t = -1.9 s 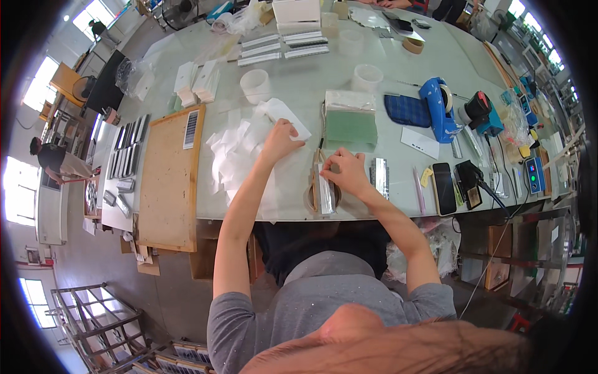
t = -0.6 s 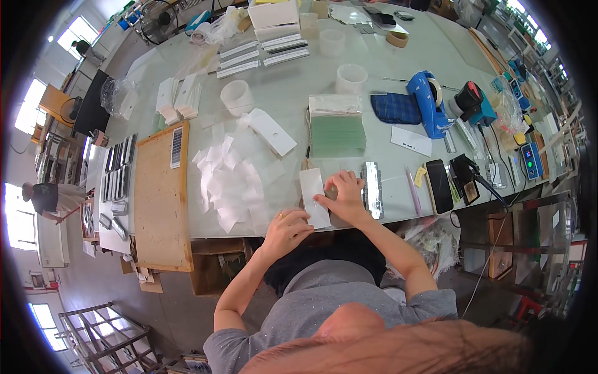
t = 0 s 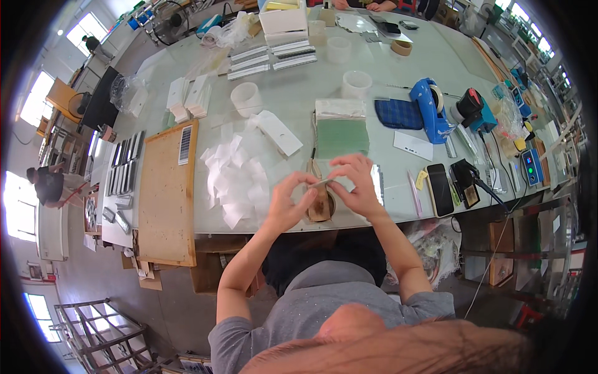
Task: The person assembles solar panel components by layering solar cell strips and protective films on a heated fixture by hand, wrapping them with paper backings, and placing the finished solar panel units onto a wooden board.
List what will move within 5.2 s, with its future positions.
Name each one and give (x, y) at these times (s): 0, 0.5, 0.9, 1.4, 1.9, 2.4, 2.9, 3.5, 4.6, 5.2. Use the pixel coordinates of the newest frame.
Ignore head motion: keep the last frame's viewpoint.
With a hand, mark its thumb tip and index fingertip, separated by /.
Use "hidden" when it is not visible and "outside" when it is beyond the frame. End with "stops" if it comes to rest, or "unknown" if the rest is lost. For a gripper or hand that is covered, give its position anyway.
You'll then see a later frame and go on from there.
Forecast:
white backing sheet: (320, 183) (323, 196) (317, 189) (300, 186) (181, 149) (184, 136) (183, 145) stops
solar cell strip: hidden (323, 196) (318, 189) (300, 186) (181, 149) (184, 136) (183, 145) stops
clear protective film: hidden hidden hidden hidden hidden hidden hidden (318, 183) (318, 206) (320, 200)
left hand: (312, 193)/(314, 185) (309, 197)/(314, 193) (304, 192)/(310, 188) (282, 188)/(286, 183) (174, 147)/(175, 145) (190, 143)/(188, 140) (264, 199)/(259, 192) (246, 181)/(250, 182) (325, 239)/(328, 233) (316, 227)/(316, 224)
right hand: (333, 185)/(332, 177) (330, 185)/(327, 181) (334, 195)/(327, 196) (329, 195)/(325, 190) (338, 213)/(341, 200) (333, 206)/(336, 194) (348, 149)/(348, 140) (323, 187)/(320, 165) (317, 192)/(323, 190) (319, 182)/(326, 176)

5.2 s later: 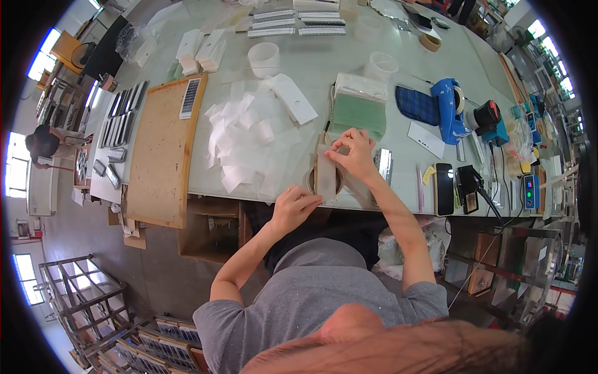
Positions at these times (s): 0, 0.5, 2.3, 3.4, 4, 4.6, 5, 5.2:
solar cell strip: hidden (383, 171) (326, 173) stops
left hand: (318, 203)/(319, 200) (318, 202)/(317, 198) (322, 217)/(327, 199) (319, 216)/(326, 200) (318, 217)/(325, 201) (318, 204)/(325, 195) (302, 126)/(298, 117) (296, 108)/(296, 108)

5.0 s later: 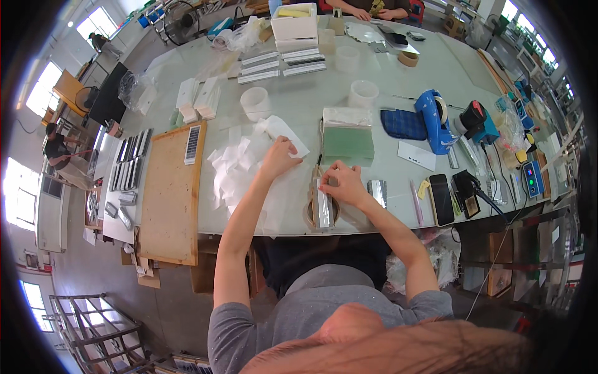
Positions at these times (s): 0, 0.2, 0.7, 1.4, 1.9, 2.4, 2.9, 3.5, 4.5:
solar cell strip: (325, 202) (325, 203) hidden hidden hidden hidden (328, 202) (322, 202) (197, 139)
white backing sheet: (288, 136) (287, 136) (324, 197) (323, 201) (323, 196) (324, 198) (328, 202) (322, 202) (197, 139)
left hand: (299, 160)/(294, 152) (290, 144)/(291, 145) (316, 231)/(316, 229) (315, 232)/(314, 231) (314, 229)/(321, 220) (314, 230)/(321, 219) (309, 193)/(319, 190) (311, 205)/(315, 203) (191, 142)/(187, 141)
right hand: (322, 188)/(326, 184) (322, 188)/(326, 183) (326, 197)/(335, 196) (325, 200)/(336, 196) (331, 216)/(328, 207) (330, 224)/(327, 212) (333, 189)/(333, 184) (331, 199)/(329, 203) (335, 224)/(340, 208)

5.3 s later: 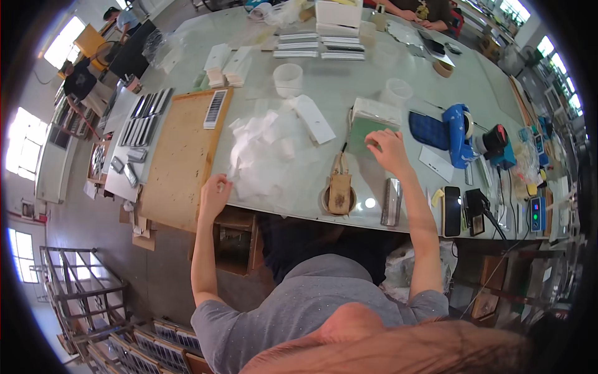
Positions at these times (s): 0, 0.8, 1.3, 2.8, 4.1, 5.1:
clear protective film: hidden (333, 178) (342, 198) stops
solar cell strip: hidden hidden (395, 199) (394, 201) (341, 194) (341, 194)
left hand: (229, 181)/(225, 179) (321, 192)/(314, 180) (333, 235)/(330, 228) (334, 231)/(338, 222) (332, 240)/(331, 235) (331, 241)/(331, 235)
right hand: (372, 146)/(374, 139) (343, 192)/(346, 179) (344, 189)/(348, 187) (394, 200)/(403, 182) (344, 182)/(350, 170) (343, 184)/(351, 171)

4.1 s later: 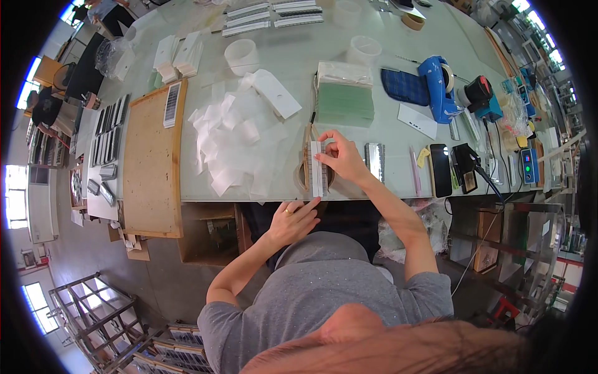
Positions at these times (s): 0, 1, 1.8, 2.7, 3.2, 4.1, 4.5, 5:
white backing sheet: hidden (276, 94) (276, 94) (282, 92) (316, 167) (317, 166) (322, 164) (313, 177)
left hand: (316, 219)/(314, 214) (315, 220)/(314, 214) (314, 220)/(314, 214) (287, 117)/(288, 110) (306, 202)/(307, 199) (306, 198)/(313, 188) (302, 174)/(311, 163) (283, 168)/(290, 177)
right hand: (318, 156)/(322, 142) (317, 157)/(323, 143) (317, 156)/(323, 143) (333, 137)/(332, 140) (318, 164)/(330, 162) (320, 183)/(333, 165) (330, 170)/(335, 164) (326, 163)/(338, 156)

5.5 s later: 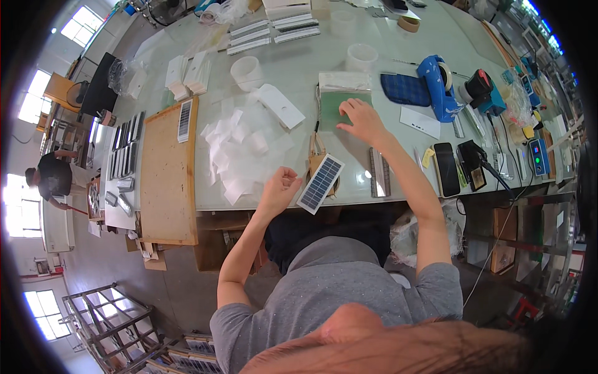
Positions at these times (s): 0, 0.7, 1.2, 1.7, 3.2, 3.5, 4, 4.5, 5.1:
solar cell strip: (320, 183) (311, 189) (179, 137) (187, 115) (182, 121) stops
white backing sheet: (320, 183) (311, 189) (179, 137) (187, 115) (182, 121) stops
clear protective film: hidden (348, 159) hidden hidden (325, 178) (322, 172) stops
left hand: (300, 180)/(294, 177) (304, 188)/(298, 179) (174, 135)/(175, 133) (181, 119)/(177, 119) (318, 207)/(319, 203) (314, 202)/(313, 199) (315, 206)/(312, 204) (320, 208)/(318, 202) (321, 216)/(324, 204)
right hand: (341, 121)/(344, 112) (351, 150)/(353, 129) (331, 173)/(340, 149) (329, 201)/(337, 175) (325, 165)/(331, 160) (323, 160)/(330, 155) (322, 162)/(328, 157) (330, 159)/(338, 145) (378, 168)/(382, 142)

